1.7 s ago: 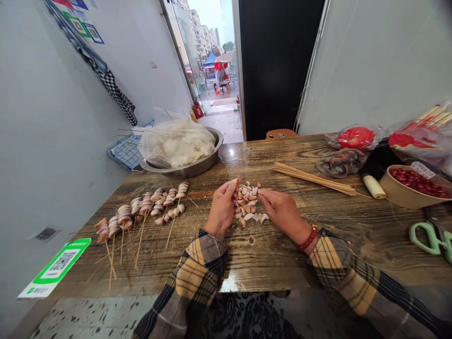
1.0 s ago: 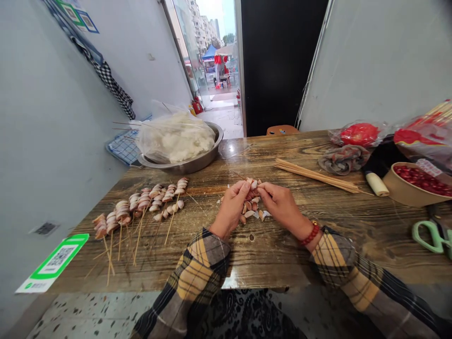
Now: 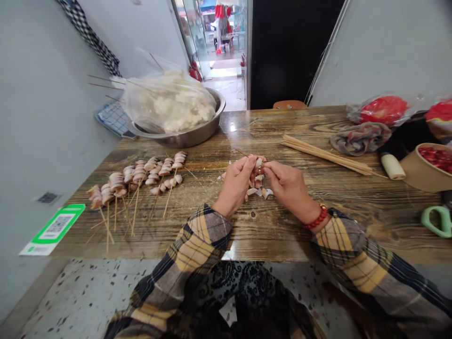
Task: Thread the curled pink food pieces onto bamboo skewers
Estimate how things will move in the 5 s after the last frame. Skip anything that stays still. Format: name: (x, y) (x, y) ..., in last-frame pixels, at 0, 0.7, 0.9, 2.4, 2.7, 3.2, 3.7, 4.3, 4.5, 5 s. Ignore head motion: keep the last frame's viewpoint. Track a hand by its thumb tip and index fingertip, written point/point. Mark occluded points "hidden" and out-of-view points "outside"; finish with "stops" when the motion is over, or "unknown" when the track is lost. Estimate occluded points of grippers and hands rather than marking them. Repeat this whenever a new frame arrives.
bamboo skewer with curled pink pieces: (260, 164) (281, 146) (280, 146) (263, 161) (259, 165) stops
curled pink food piece: (258, 162) (278, 144) (277, 144) (261, 159) hidden hidden hidden hidden hidden hidden
left hand: (258, 156)/(264, 167) (243, 157)/(245, 161) (242, 165)/(244, 168) (232, 157)/(231, 159) (240, 158)/(240, 154) (234, 156)/(234, 151) stops
right hand: (264, 170)/(259, 175) (286, 152)/(279, 156) (285, 152)/(278, 155) (267, 167)/(263, 168) (264, 171)/(259, 172) stops

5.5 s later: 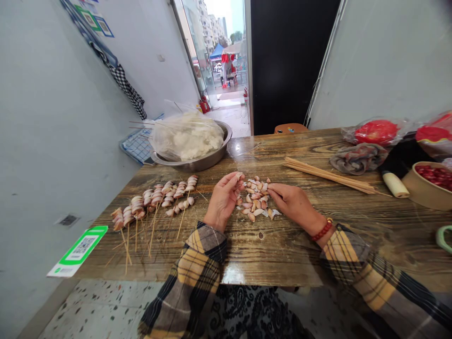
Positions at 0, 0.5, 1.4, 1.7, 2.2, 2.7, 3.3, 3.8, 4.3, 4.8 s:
bamboo skewer with curled pink pieces: (264, 187) (263, 187) (261, 187) (262, 188) (260, 185) (272, 171) (267, 175) (267, 177) (261, 188) (260, 187)
curled pink food piece: (241, 176) (239, 176) (243, 177) (244, 178) (255, 182) (267, 168) (263, 172) (263, 174) hidden hidden
left hand: (240, 178)/(239, 175) (240, 177)/(235, 170) (240, 175)/(246, 177) (242, 176)/(249, 178) (255, 180)/(262, 184) (261, 197)/(259, 199) (255, 201)/(258, 199) (247, 182)/(247, 180) (237, 177)/(239, 174) (240, 178)/(239, 174)
right hand: (269, 192)/(265, 196) (268, 193)/(264, 197) (266, 193)/(263, 198) (266, 193)/(263, 198) (264, 192)/(261, 196) (278, 179)/(274, 181) (274, 181)/(271, 184) (273, 184)/(269, 186) (268, 192)/(264, 196) (268, 193)/(264, 197)

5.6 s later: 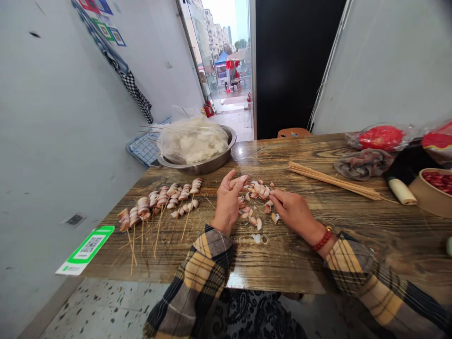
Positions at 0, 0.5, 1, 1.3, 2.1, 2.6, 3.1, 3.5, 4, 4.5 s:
bamboo skewer with curled pink pieces: (263, 191) (262, 190) (260, 190) (258, 186) (262, 190) (260, 192) (260, 189) (270, 173) (264, 177) (265, 178)
curled pink food piece: (243, 179) (242, 179) (242, 181) (245, 177) (244, 178) (253, 187) (249, 183) (264, 168) (258, 173) (258, 174)
left hand: (243, 180)/(236, 172) (239, 176)/(247, 181) (246, 179)/(251, 184) (250, 177)/(253, 181) (238, 175)/(250, 179) (249, 180)/(258, 183) (254, 184)/(258, 184) (238, 179)/(242, 179) (258, 201)/(261, 199) (255, 198)/(255, 200)
right hand: (270, 198)/(267, 203) (269, 198)/(265, 202) (269, 198)/(267, 204) (269, 195)/(266, 199) (268, 197)/(265, 202) (266, 199)/(263, 203) (265, 196)/(262, 200) (283, 184)/(278, 183) (278, 187)/(273, 186) (279, 187)/(274, 187)

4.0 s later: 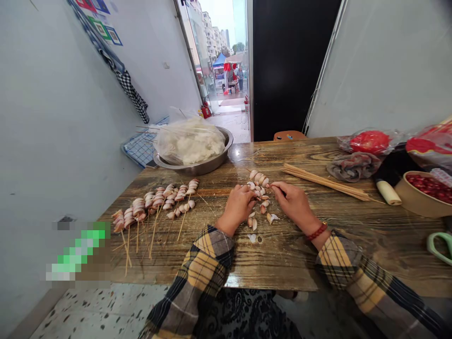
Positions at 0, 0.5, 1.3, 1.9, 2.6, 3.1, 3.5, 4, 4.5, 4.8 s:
bamboo skewer with curled pink pieces: (260, 179) (260, 180) (253, 190) stops
left hand: (254, 202)/(257, 200) (251, 199)/(251, 202) (233, 180)/(236, 181) (233, 178)/(238, 182) (233, 178)/(239, 181) (233, 178)/(239, 180) (235, 180)/(240, 180) (237, 180)/(240, 180) (239, 182)/(243, 182) (240, 182)/(244, 183)
right hand: (273, 189)/(268, 188) (273, 189)/(269, 188) (267, 197)/(261, 197) (266, 197)/(260, 196) (266, 197)/(259, 196) (266, 198)/(259, 196) (267, 198)/(260, 196) (266, 199)/(259, 197) stops

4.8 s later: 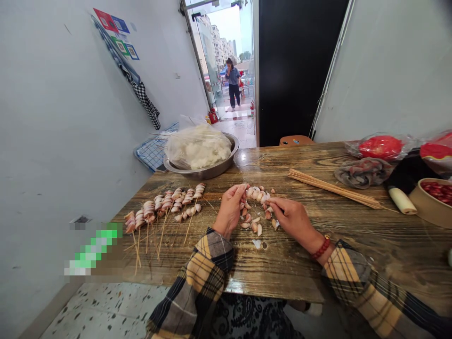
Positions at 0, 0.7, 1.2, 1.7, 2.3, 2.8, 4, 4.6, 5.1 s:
bamboo skewer with curled pink pieces: (258, 195) (256, 188) (246, 185) (246, 186) (244, 189) (244, 189) (248, 190) (245, 194) (246, 194)
curled pink food piece: (244, 187) (247, 180) (238, 176) (239, 178) (235, 180) (238, 180) (241, 178) (236, 182) (238, 182)
left hand: (245, 186)/(249, 188) (261, 192)/(263, 194) (255, 188)/(256, 189) (256, 191)/(255, 195) (245, 186)/(253, 190) (252, 190)/(258, 193) (247, 187)/(253, 187) (236, 183)/(241, 185) (238, 184)/(242, 187)
right hand: (270, 205)/(264, 205) (268, 199)/(263, 200) (260, 197)/(255, 200) (257, 199)/(255, 204) (254, 203)/(251, 205) (255, 203)/(253, 207) (255, 204)/(251, 205) (252, 206)/(251, 210) (254, 208)/(251, 211)

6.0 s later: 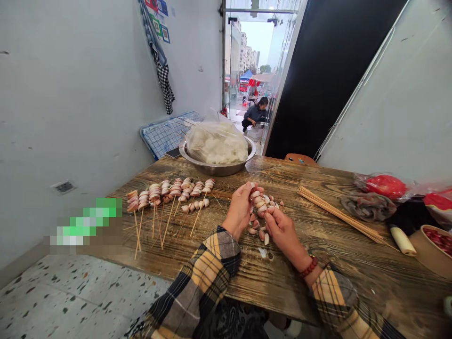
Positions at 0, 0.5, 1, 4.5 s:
right hand: (265, 214)/(260, 218) (266, 215)/(260, 217) (266, 215)/(262, 219) (205, 234)/(197, 225)

